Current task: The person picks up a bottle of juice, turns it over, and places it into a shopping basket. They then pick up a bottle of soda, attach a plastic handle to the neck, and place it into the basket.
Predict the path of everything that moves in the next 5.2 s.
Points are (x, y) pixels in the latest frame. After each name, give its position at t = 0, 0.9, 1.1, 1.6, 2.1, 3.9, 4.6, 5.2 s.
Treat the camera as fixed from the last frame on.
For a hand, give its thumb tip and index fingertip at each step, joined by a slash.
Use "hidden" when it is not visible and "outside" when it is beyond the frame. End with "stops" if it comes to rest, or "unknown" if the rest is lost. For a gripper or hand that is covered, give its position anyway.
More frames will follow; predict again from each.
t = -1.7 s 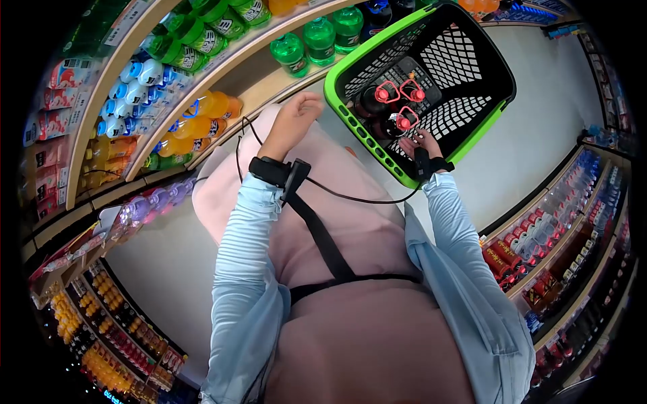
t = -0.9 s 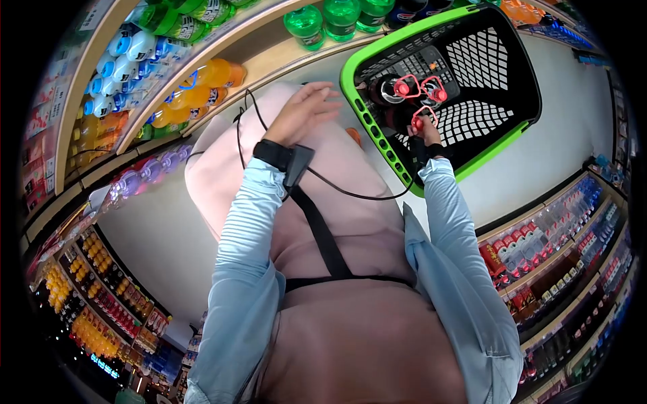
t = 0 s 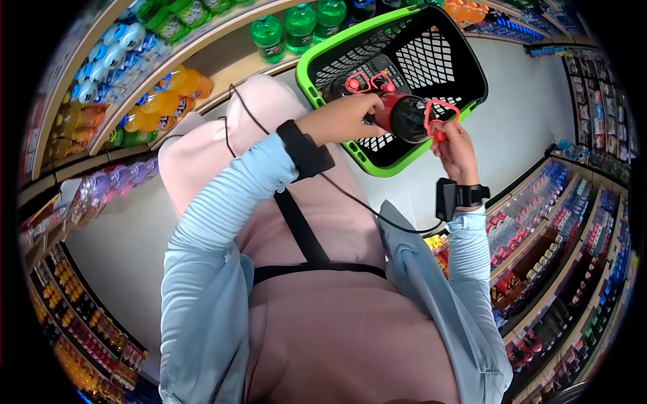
large cola bottle with red label and handle: (398, 115) (333, 103) (314, 92) (303, 88) (289, 93) (108, 163) (144, 256) (220, 190)
left hand: (380, 131)/(381, 109) (143, 111)/(145, 107) (196, 101)/(196, 107) (207, 90)/(212, 94) (170, 85)/(181, 84) (67, 243)/(69, 233) (152, 262)/(142, 245) (296, 195)/(205, 90)
right hand: (440, 121)/(435, 124) (440, 47)/(439, 62) (413, 28)/(414, 43) (394, 15)/(391, 29) (373, 15)/(375, 25) (54, 123)/(72, 99) (46, 255)/(59, 169) (195, 159)/(236, 98)

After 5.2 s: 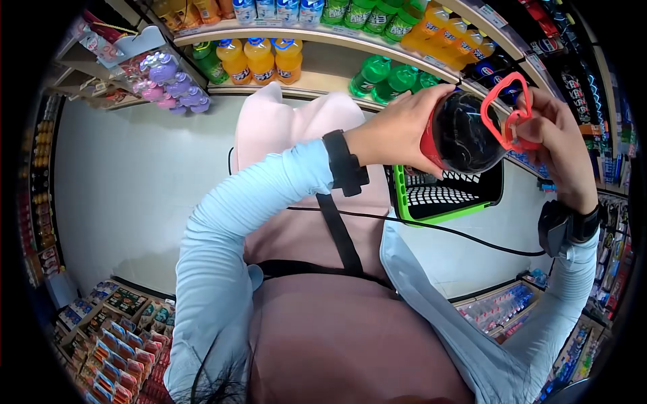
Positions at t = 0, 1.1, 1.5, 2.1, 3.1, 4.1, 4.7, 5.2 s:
large cola bottle with red label and handle: (457, 131) (454, 130) (465, 135) (470, 144) (473, 149) (481, 148) (476, 143) (457, 141)
left hand: (437, 172)/(451, 87) (438, 161)/(448, 109) (459, 164)/(477, 112) (478, 155)/(479, 138) (477, 157)/(489, 133) (493, 168)/(502, 139) (488, 162)/(496, 133) (485, 160)/(487, 130)
right hand: (521, 120)/(516, 116) (488, 121)/(488, 121) (487, 127)/(485, 126) (492, 134)/(484, 129) (450, 161)/(483, 128) (466, 158)/(488, 136) (465, 155)/(485, 133) (460, 154)/(476, 139)

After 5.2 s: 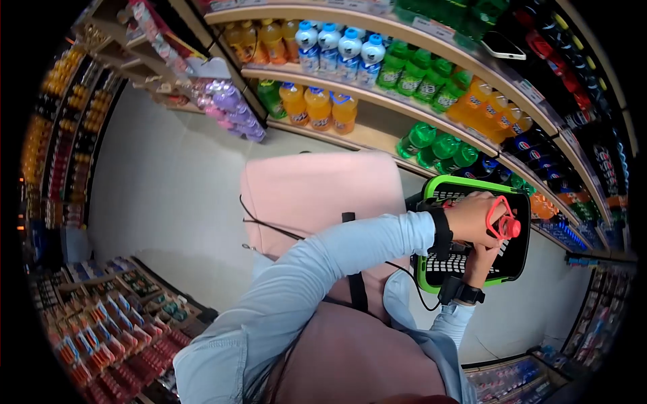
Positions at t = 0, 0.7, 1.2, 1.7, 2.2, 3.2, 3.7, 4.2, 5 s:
large cola bottle with red label and handle: (475, 222) (469, 218) (467, 218) (470, 220) (469, 234) (472, 236) (473, 239) (473, 245) (472, 236)
left hand: (495, 244)/(503, 216) (485, 222)/(484, 193) (451, 173)/(452, 177) (460, 206)/(464, 199) (443, 237)/(467, 197) (449, 253)/(469, 207) (450, 255)/(473, 213) (450, 259)/(475, 221) (449, 253)/(470, 212)
right hand: (476, 234)/(496, 220) (479, 236)/(501, 219) (473, 232)/(502, 214) (497, 214)/(504, 208) (495, 243)/(503, 225) (505, 234)/(508, 225) (502, 239)/(508, 225) (505, 250)/(507, 238) (504, 235)/(505, 222)

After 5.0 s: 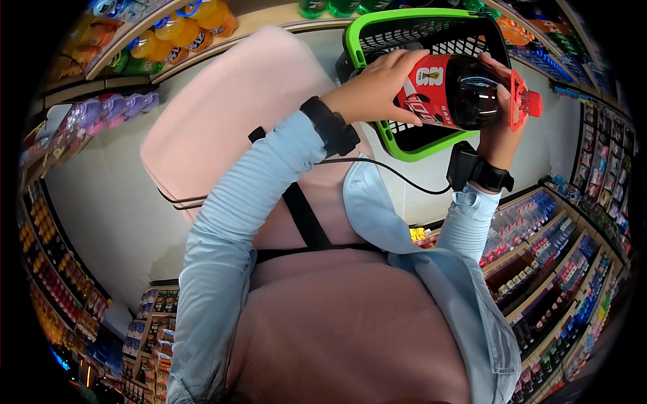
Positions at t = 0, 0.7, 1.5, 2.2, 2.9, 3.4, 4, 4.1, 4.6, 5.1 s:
large cola bottle with red label and handle: (443, 91) (456, 88) (463, 96) (459, 78) (448, 58) (454, 67) (416, 39) (403, 27) (369, 37) (403, 42)
left hand: (416, 123)/(426, 53) (422, 126)/(432, 51) (428, 130)/(447, 60) (429, 115)/(440, 37) (440, 90)/(452, 9) (441, 99)/(467, 23) (437, 6)/outside outside outside (422, 12)/outside
right hand: (502, 86)/(493, 62) (493, 85)/(497, 62) (508, 105)/(508, 80) (505, 68)/(499, 51) (467, 23)/(460, 6) (472, 40)/(470, 21) (465, 46)/(473, 7) (425, 61)/(449, 20) (365, 90)/(389, 32) (377, 87)/(410, 28)

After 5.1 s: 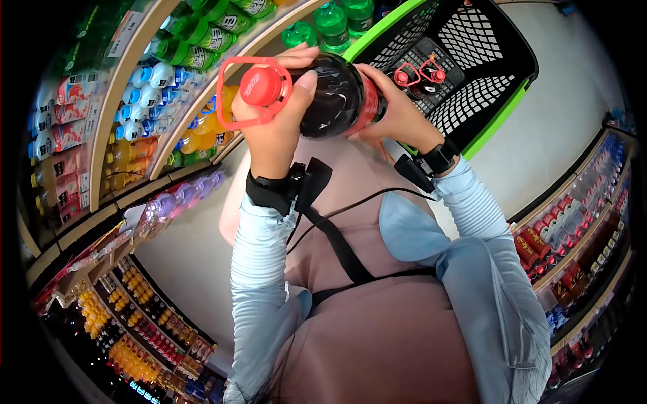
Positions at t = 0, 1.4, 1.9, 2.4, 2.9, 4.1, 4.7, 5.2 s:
large cola bottle with red label and handle: (338, 98) (344, 105) (334, 115) (333, 107) (354, 117) (370, 124) (343, 114) (353, 102)
left hand: (312, 79)/(307, 60) (251, 100)/(266, 78) (256, 106)/(270, 87) (252, 89)/(274, 75) (316, 127)/(305, 119) (393, 178)/(390, 178) (402, 134)/(380, 111) (446, 93)/(393, 48)
right hand: (355, 137)/(354, 66) (436, 91)/(411, 82) (418, 89)/(402, 86) (413, 90)/(398, 84) (407, 85)/(390, 83) (403, 90)/(392, 84) (414, 102)/(399, 65) (402, 105)/(415, 59)

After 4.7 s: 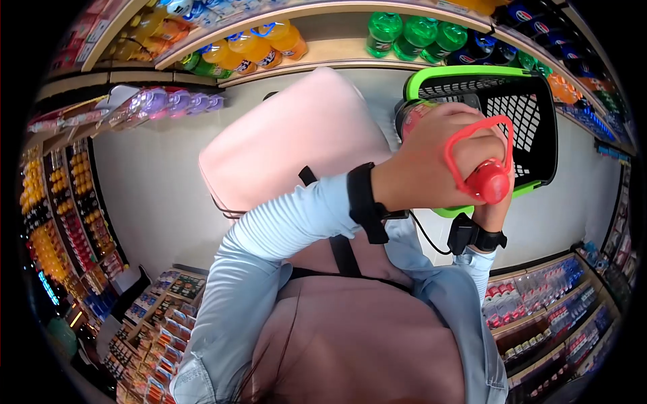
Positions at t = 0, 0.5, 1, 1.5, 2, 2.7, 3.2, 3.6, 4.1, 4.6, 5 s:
large cola bottle with red label and handle: (437, 131) (448, 128) (469, 133) (470, 140) (464, 154) (461, 166) (457, 166) (483, 151) (473, 137) (478, 135) (480, 133)
left hand: (492, 187)/(496, 164) (531, 181)/(524, 128) (470, 179)/(493, 94) (480, 184)/(477, 101) (459, 190)/(477, 105) (463, 209)/(486, 115) (447, 200)/(470, 113) (466, 187)/(485, 109) (446, 169)/(458, 94) (447, 162)/(467, 97) (451, 164)/(462, 94)
right hand: (489, 160)/(490, 124) (480, 156)/(508, 132) (484, 153)/(518, 110) (515, 118)/(517, 108) (507, 145)/(509, 118) (482, 160)/(502, 122) (481, 175)/(477, 132) (502, 147)/(519, 128) (505, 124)/(511, 106) (509, 133)/(515, 113) (505, 131)/(513, 108)

